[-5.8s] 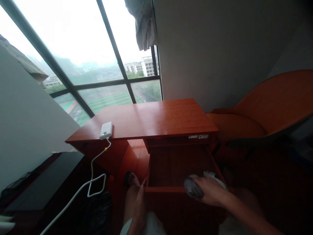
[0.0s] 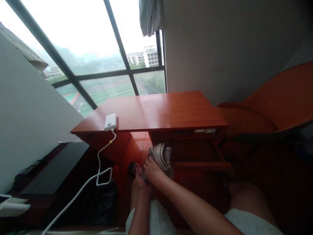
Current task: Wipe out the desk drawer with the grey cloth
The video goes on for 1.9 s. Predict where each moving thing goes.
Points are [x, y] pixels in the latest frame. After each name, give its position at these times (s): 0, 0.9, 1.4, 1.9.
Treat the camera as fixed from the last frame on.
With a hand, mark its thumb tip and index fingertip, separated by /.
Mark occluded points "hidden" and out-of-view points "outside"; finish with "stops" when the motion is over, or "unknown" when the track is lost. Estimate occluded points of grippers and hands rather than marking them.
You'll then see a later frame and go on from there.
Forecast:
grey cloth: [162, 159] [221, 164] [225, 170] [204, 172]
right hand: [145, 174]/[144, 171] [216, 175]/[212, 160] [224, 166]/[224, 167] [216, 169]/[217, 168]

